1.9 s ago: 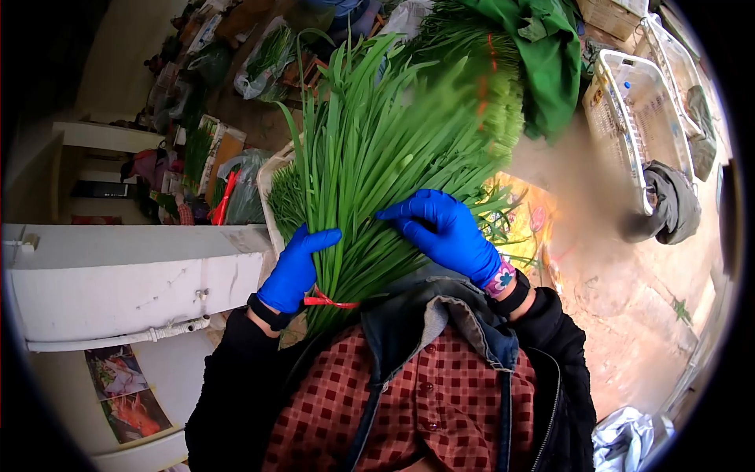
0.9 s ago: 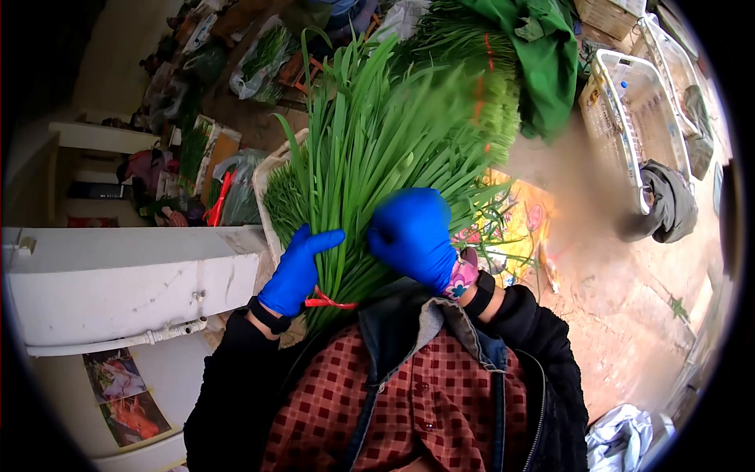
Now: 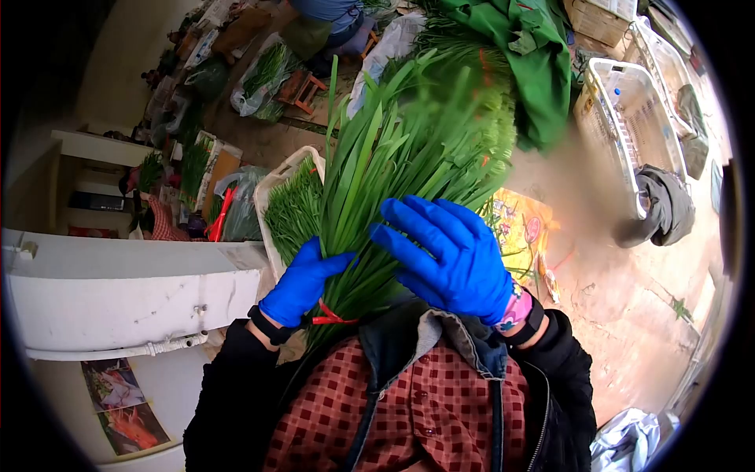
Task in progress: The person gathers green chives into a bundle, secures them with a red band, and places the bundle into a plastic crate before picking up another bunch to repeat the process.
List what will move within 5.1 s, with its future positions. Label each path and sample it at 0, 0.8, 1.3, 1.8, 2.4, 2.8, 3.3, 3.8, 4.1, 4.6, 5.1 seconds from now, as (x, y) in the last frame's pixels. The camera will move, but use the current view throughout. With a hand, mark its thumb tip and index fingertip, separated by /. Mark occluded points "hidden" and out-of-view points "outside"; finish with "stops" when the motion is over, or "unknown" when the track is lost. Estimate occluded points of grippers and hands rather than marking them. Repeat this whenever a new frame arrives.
chive bundle with red band: (372, 206) (376, 216) (381, 227) (374, 228) (378, 220) (390, 257) (401, 219) (334, 190) (346, 190) (343, 207) (352, 222)
left hand: (348, 255)/(350, 229) (333, 248)/(344, 231) (340, 247)/(348, 237) (323, 243)/(336, 235) (336, 255)/(348, 235) (333, 274)/(341, 228) (338, 256)/(328, 215) (233, 150)/(258, 135) (244, 189)/(272, 177) (252, 218)/(281, 204) (264, 224)/(291, 209)
right hand: (409, 263)/(389, 227) (417, 269)/(408, 240) (444, 277)/(430, 252) (408, 279)/(411, 247) (390, 276)/(347, 268) (394, 264)/(372, 244) (429, 230)/(421, 202) (499, 172)/(494, 142) (532, 204)/(525, 194) (505, 229)/(496, 222) (476, 219)/(473, 196)

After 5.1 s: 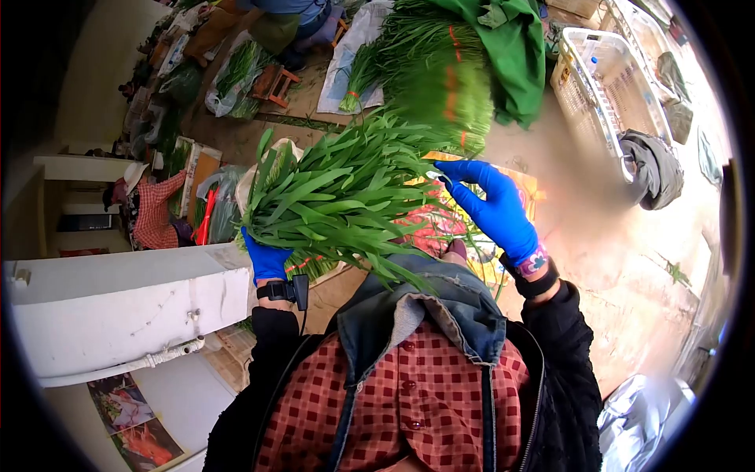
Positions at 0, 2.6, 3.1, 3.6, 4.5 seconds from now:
chive bundle with red band: (330, 206) hidden hidden (291, 216) (250, 204)
right hand: (450, 185)/(445, 162) (386, 210)/(387, 184) (461, 149)/(454, 156) (337, 192)/(319, 135) (242, 210)/(233, 188)

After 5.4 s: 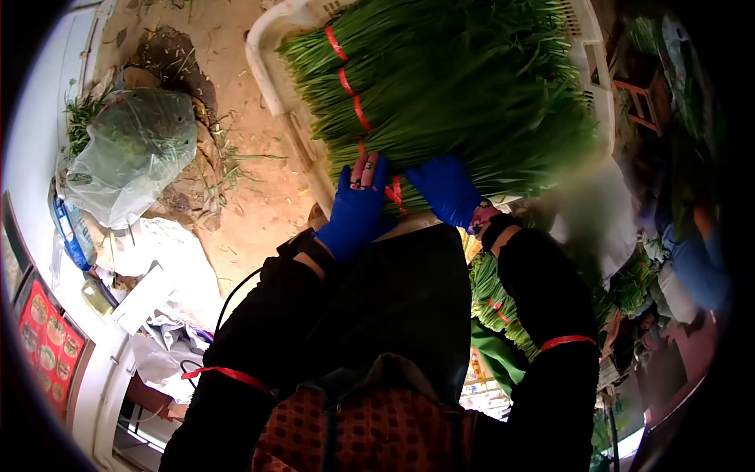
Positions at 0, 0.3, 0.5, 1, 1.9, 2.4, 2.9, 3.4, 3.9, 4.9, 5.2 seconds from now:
chive bundle with red band: (454, 165) (449, 166) (450, 168) (449, 171) (488, 162) (497, 172) stops
green cloth cover: (501, 354) (501, 354) (501, 354) (501, 354) (501, 354) (501, 354) (501, 354) (501, 354) (542, 371) (576, 393) (570, 391)
left hand: (392, 215)/(382, 157) (393, 206)/(383, 154) (396, 207)/(382, 155) (394, 202)/(381, 153) (458, 183)/(457, 122) (473, 273)/(478, 230) (489, 349)/(504, 314) (490, 370)/(498, 348) (469, 357)/(463, 335) (478, 350)/(474, 332) (474, 344)/(471, 329)
right hand: (420, 183)/(411, 167) (421, 182)/(414, 169) (475, 175)/(474, 161) (496, 159)/(490, 146) (531, 130)/(553, 116) (533, 306)/(539, 290) (450, 369)/(451, 362) (513, 362)/(515, 359) (521, 327)/(530, 327) (551, 378)/(551, 379) (551, 379)/(552, 380)

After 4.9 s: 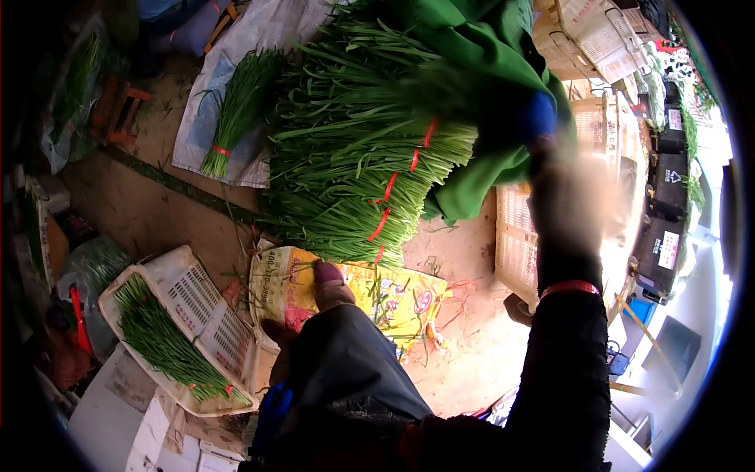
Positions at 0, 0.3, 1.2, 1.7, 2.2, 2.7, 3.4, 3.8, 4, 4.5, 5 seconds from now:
chive bundle with red band: hidden hidden hidden (491, 81) (483, 88) (465, 87) (230, 396) outside outside outside outside
green cloth cover: (495, 71) (498, 75) (500, 66) (518, 62) (530, 61) (540, 68) (551, 56) (468, 67) stops
left hand: (287, 390)/(281, 381) (287, 388)/(282, 380) (297, 360)/(292, 346) (447, 323)/(434, 315) (514, 99)/(522, 80) (485, 94)/(501, 78) outside outside outside outside outside
right hand: (511, 92)/(519, 85) (524, 80)/(531, 69) (532, 142)/(557, 127) (581, 74)/(574, 68) (594, 83)/(581, 75) (608, 87)/(598, 77) (545, 146)/(546, 105) unknown

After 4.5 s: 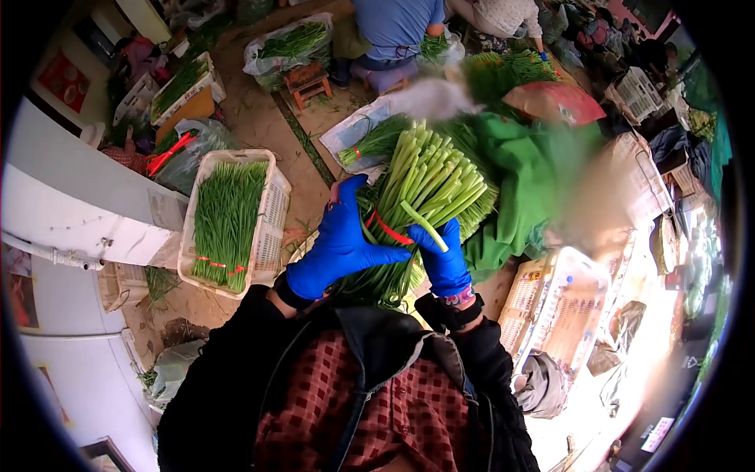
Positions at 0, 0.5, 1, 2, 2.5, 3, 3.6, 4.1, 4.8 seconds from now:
chive bundle with red band: (407, 224) (388, 274) (349, 290) (236, 210) (218, 240) (212, 244) (223, 264) (230, 278) (237, 273)
left hand: (402, 257)/(369, 176) (381, 311)/(372, 239) (333, 308)/(361, 299) (197, 284)/(207, 241) (167, 300)/(177, 256) (156, 306)/(168, 273) (162, 317)/(178, 293) (178, 307)/(196, 302) (180, 301)/(200, 298)
right hand: (408, 227)/(419, 191) (408, 316)/(437, 248) (389, 269)/(344, 268) (229, 269)/(245, 238) (283, 299)/(274, 281) (374, 328)/(376, 299) (347, 342)/(362, 317) (381, 358)/(378, 345) (282, 348)/(289, 329)

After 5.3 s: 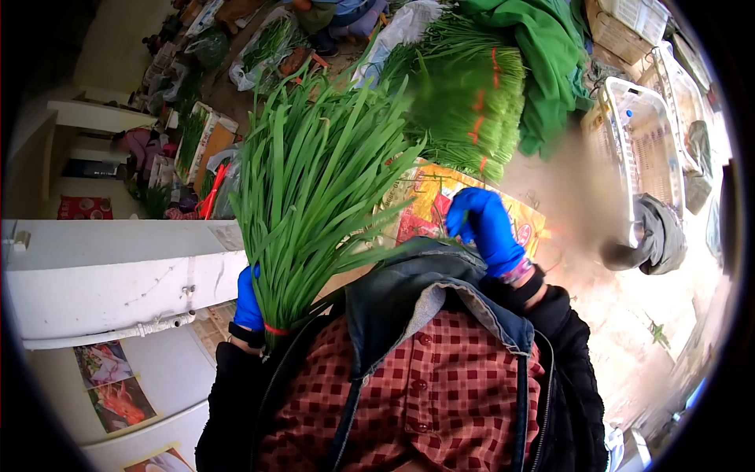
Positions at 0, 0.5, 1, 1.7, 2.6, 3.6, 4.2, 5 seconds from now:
chive bundle with red band: (307, 212) (316, 207) (316, 212) (314, 213) (315, 213) (315, 211) (315, 215) (324, 215)
left hand: (260, 259)/(278, 249) (259, 262)/(282, 252) (267, 273)/(283, 261) (263, 279)/(270, 252) (266, 279)/(273, 251) (272, 273)/(284, 257) (272, 283)/(278, 260) (277, 295)/(272, 259)
right hand: (463, 200)/(450, 217) (463, 143)/(453, 143) (467, 176)/(456, 180) (451, 145)/(444, 135) (431, 174)/(420, 157) (421, 180)/(406, 164) (453, 166)/(455, 160) (413, 133)/(414, 113)

